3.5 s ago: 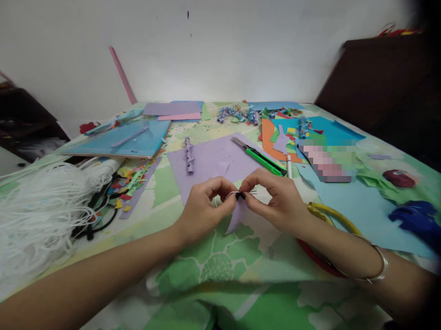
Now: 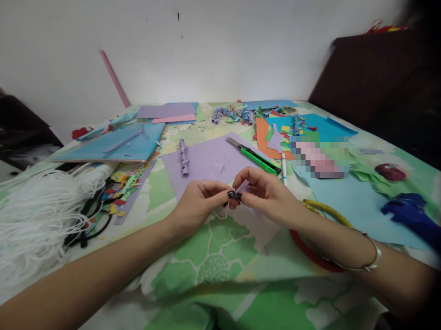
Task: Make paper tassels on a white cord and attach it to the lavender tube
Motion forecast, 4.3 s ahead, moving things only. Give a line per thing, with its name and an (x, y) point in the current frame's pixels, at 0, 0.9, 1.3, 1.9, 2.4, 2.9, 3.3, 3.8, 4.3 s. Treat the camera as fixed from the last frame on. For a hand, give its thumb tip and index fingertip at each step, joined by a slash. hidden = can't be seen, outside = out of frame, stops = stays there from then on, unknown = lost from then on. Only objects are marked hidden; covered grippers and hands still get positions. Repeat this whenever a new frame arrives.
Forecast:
fringed lavender paper strip: (245, 194) (245, 191) (245, 191) (247, 194) (247, 194) (256, 202) (252, 204) (214, 189) (214, 180)
left hand: (236, 193)/(238, 200) (236, 197)/(238, 198) (237, 198)/(236, 200) (236, 196)/(236, 199) (234, 192)/(235, 193) (236, 191)/(237, 192) (235, 193)/(238, 193) (233, 196)/(235, 190) (236, 191)/(236, 189)
right hand: (237, 196)/(235, 191) (236, 198)/(234, 190) (237, 199)/(235, 188) (237, 192)/(235, 182) (243, 188)/(240, 180) (237, 195)/(237, 188) (234, 194)/(240, 189) (233, 191)/(236, 188) (235, 190)/(237, 187)

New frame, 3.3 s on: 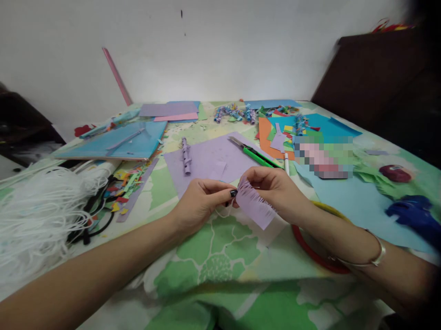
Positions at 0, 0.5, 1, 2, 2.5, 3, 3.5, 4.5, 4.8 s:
fringed lavender paper strip: (256, 204) (217, 188) (217, 179) (225, 182) (229, 183) (227, 181) (235, 194) (261, 200) (259, 198)
left hand: (239, 193)/(241, 192) (237, 196)/(239, 189) (240, 191)/(240, 189) (243, 197)/(244, 196) (242, 201)/(245, 202) (243, 200)/(243, 197) (240, 201)/(236, 195) (237, 191)/(240, 195) (238, 192)/(238, 197)
right hand: (238, 193)/(244, 189) (237, 190)/(240, 188) (239, 189)/(240, 187) (240, 197)/(241, 195) (239, 199)/(245, 195) (239, 199)/(243, 192) (238, 199)/(239, 194) (240, 206)/(241, 192) (241, 201)/(241, 193)

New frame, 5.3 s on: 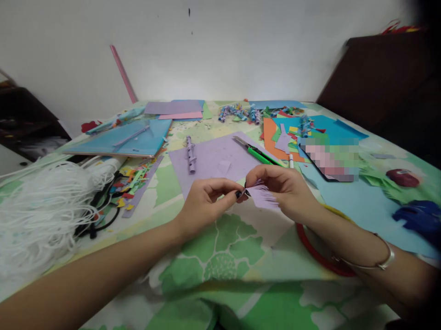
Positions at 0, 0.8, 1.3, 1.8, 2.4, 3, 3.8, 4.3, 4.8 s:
fringed lavender paper strip: (263, 197) (268, 209) (267, 213) (268, 209) (261, 193) (258, 189) (258, 201) (256, 175) (242, 169)
short white cord: (245, 193) (237, 205) (235, 210) (232, 211) (237, 204) (235, 208) (233, 201) (224, 180) (227, 173)
left hand: (243, 196)/(247, 192) (246, 194)/(247, 196) (248, 197)/(247, 199) (247, 200)/(245, 201) (244, 193)/(247, 196) (248, 197)/(246, 201) (241, 189)/(240, 197) (233, 158)/(231, 167) (247, 156)/(250, 164)
right hand: (248, 196)/(250, 189) (251, 201)/(252, 199) (250, 203)/(251, 202) (253, 205)/(251, 202) (249, 199)/(252, 192) (248, 198)/(250, 190) (243, 202)/(245, 197) (249, 174)/(246, 168) (254, 165)/(242, 147)

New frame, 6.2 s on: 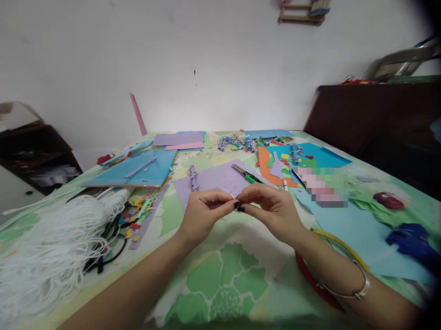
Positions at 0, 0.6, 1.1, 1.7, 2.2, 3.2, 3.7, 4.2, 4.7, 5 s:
left hand: (239, 203)/(236, 205) (239, 201)/(238, 204) (237, 203)/(242, 204) (236, 206)/(241, 206) (236, 206)/(241, 206) (236, 206)/(243, 207) (234, 205)/(238, 209) (234, 200)/(237, 203) (232, 207)/(238, 209) (232, 208)/(235, 211)
right hand: (239, 206)/(239, 203) (242, 203)/(234, 203) (244, 200)/(238, 201) (241, 203)/(238, 204) (244, 202)/(237, 204) (244, 201)/(237, 202) (241, 205)/(234, 207) (243, 205)/(237, 210) (241, 207)/(236, 211) (240, 210)/(236, 214)

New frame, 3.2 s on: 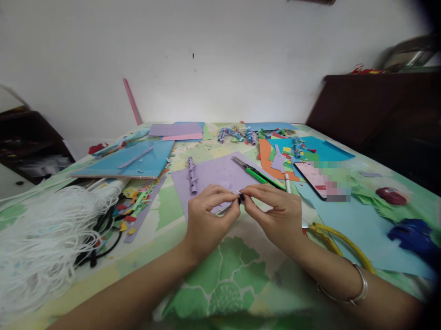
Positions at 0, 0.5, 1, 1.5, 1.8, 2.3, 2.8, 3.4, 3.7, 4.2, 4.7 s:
fringed lavender paper strip: hidden hidden hidden (235, 212) (235, 214) (242, 212) (245, 213) (246, 217) (249, 216) (248, 215) (246, 213)
left hand: (238, 199)/(245, 200) (236, 198)/(240, 202) (236, 193)/(238, 196) (233, 200)/(240, 203) (233, 202)/(237, 205) (232, 198)/(236, 200) (234, 198)/(237, 201) (237, 203)/(242, 206) (236, 206)/(243, 206) (234, 202)/(243, 200) (236, 202)/(241, 205)
right hand: (247, 195)/(239, 195) (244, 199)/(236, 201) (245, 199)/(239, 204) (242, 201)/(238, 205) (242, 204)/(238, 208) (238, 201)/(239, 199) (241, 200)/(241, 201) (240, 198)/(242, 200) (240, 198)/(239, 198) (239, 201)/(240, 198) (240, 204)/(238, 202)

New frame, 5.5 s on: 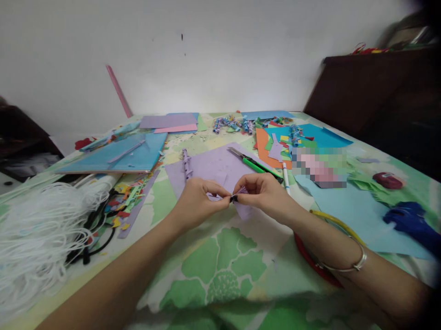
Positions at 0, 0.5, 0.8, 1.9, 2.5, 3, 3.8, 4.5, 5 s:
fringed lavender paper strip: (243, 206) (249, 194) (250, 193) (246, 194) (246, 193) (245, 189) (255, 196) (239, 194) (231, 179)
short white cord: hidden (223, 202) (231, 204) (235, 207) (235, 208) (233, 207) (231, 208) (234, 210) (236, 205)
left hand: (229, 199)/(235, 202) (232, 192)/(235, 191) (234, 191)/(233, 192) (235, 194)/(236, 195) (235, 194)/(235, 195) (235, 191)/(234, 194) (237, 198)/(238, 199) (237, 196)/(238, 198) (236, 195)/(244, 189)
right hand: (236, 200)/(234, 197) (243, 186)/(239, 179) (241, 193)/(239, 185) (239, 185)/(236, 185) (239, 185)/(236, 183) (247, 177)/(245, 175) (236, 197)/(236, 192) (237, 198)/(245, 192) (236, 187)/(243, 181)

